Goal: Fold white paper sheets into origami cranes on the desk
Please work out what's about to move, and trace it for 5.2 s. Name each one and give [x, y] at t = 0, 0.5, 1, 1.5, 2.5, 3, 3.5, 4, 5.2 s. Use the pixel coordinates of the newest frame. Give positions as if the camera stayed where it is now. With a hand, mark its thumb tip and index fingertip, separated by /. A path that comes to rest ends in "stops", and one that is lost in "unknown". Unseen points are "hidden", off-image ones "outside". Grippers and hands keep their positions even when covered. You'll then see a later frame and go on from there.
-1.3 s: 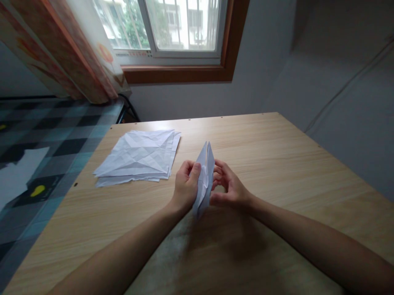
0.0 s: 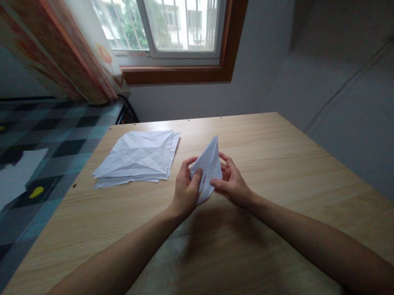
creased white origami paper sheet: [207, 170] [196, 161] [203, 166] [207, 168] [209, 175] [209, 178] [203, 167] [209, 176] [212, 167]
left hand: [204, 170]/[199, 161] [196, 165]/[186, 168] [200, 167]/[190, 166] [204, 170]/[195, 158] [205, 171]/[196, 157] [202, 166]/[199, 170] [188, 161]/[190, 155] [213, 176]/[198, 158] [205, 176]/[204, 164]
right hand: [210, 183]/[216, 156] [208, 187]/[215, 181] [209, 177]/[216, 168] [216, 171]/[218, 157] [211, 178]/[211, 166] [219, 170]/[215, 164] [206, 189]/[210, 158] [213, 173]/[217, 158] [221, 167]/[222, 169]

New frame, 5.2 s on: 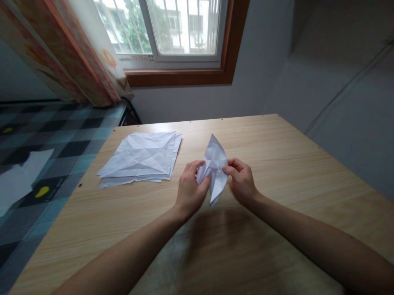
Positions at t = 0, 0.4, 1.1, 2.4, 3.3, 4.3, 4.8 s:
creased white origami paper sheet: [214, 167] [218, 158] [228, 162] [227, 154] [227, 182] [142, 153] [137, 149]
left hand: [207, 176]/[206, 164] [197, 165]/[196, 168] [191, 159]/[185, 160] [201, 169]/[198, 170] [198, 173]/[199, 169] [124, 148]/[119, 142] [164, 161]/[162, 149]
right hand: [223, 167]/[224, 169] [231, 156]/[234, 157] [246, 154]/[248, 152] unknown

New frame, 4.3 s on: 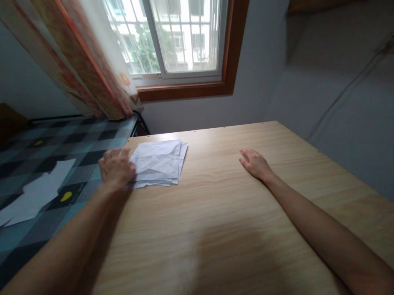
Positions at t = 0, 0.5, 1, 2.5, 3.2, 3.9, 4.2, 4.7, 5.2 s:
creased white origami paper sheet: [154, 160] [149, 156] [152, 155] [152, 155] [150, 155] [156, 152] [214, 183] [216, 187] [218, 185]
left hand: [139, 156]/[134, 150] [172, 167]/[170, 156] [140, 152]/[140, 137] [207, 226]/[209, 193] [168, 173]/[168, 165] [169, 158]/[171, 158] [235, 209]/[230, 202] [221, 205]/[213, 175] [210, 201]/[202, 172]
right hand: [241, 158]/[239, 150] [241, 159]/[239, 155] [284, 136]/[273, 136] [245, 229]/[227, 189] [239, 206]/[238, 207] [240, 202]/[238, 203] [245, 188]/[245, 190] [211, 198]/[213, 169] [229, 187]/[230, 164]

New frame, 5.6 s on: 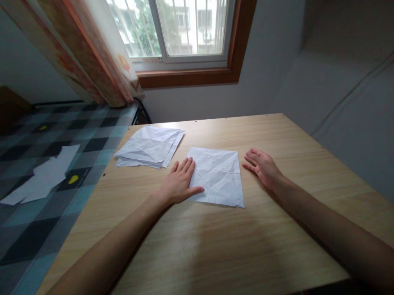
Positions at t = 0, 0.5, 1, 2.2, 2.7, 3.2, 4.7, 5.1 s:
creased white origami paper sheet: [214, 176] [214, 173] [212, 161] [218, 186] [219, 187] [220, 188] [214, 169] [215, 167]
left hand: [203, 189]/[195, 163] [202, 188]/[192, 159] [187, 157]/[186, 151] [213, 205]/[209, 170] [195, 209]/[197, 172] [189, 230]/[203, 187] [214, 179]/[211, 159] [202, 177]/[198, 158]
right hand: [245, 153]/[246, 149] [228, 171]/[227, 164] [231, 160]/[230, 158] [213, 195]/[212, 166] [248, 180]/[236, 167] [250, 183]/[236, 178] [210, 180]/[210, 158] [228, 182]/[231, 159]

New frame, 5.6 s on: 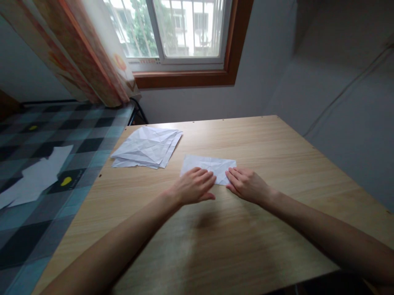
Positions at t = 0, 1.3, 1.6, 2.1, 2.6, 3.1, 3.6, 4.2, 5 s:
creased white origami paper sheet: [209, 169] [200, 167] [200, 167] [200, 167] [213, 145] [211, 171] [212, 175] [208, 169] [210, 170]
left hand: [214, 196]/[212, 179] [205, 177]/[211, 170] [203, 179]/[212, 168] [214, 182]/[212, 172] [210, 156]/[210, 157] [204, 169]/[198, 164] [201, 169]/[208, 158] [206, 178]/[206, 162] [211, 187]/[215, 167]
right hand: [226, 187]/[225, 176] [222, 168]/[219, 165] [228, 173]/[220, 171] [231, 171]/[228, 172] [230, 179]/[246, 169] [228, 182]/[215, 177] [227, 184]/[217, 181] [227, 168]/[222, 163] [238, 178]/[228, 177]

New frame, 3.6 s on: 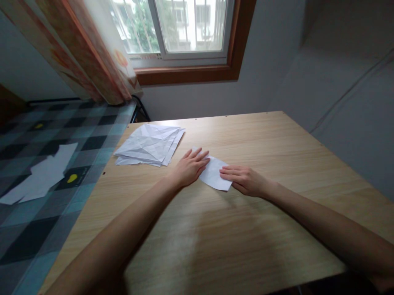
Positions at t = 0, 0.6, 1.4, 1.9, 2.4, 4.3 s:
creased white origami paper sheet: [214, 173] [211, 167] [212, 167] [211, 167] [218, 162] [216, 163]
left hand: [203, 167]/[211, 155] [208, 176]/[209, 160] [213, 185]/[218, 164] [215, 181]/[217, 172] [211, 154]/[207, 158] unknown
right hand: [230, 182]/[220, 179] [230, 165]/[225, 161] [241, 176]/[231, 175] [239, 165]/[232, 163] [217, 170]/[215, 161] [213, 164]/[216, 158]

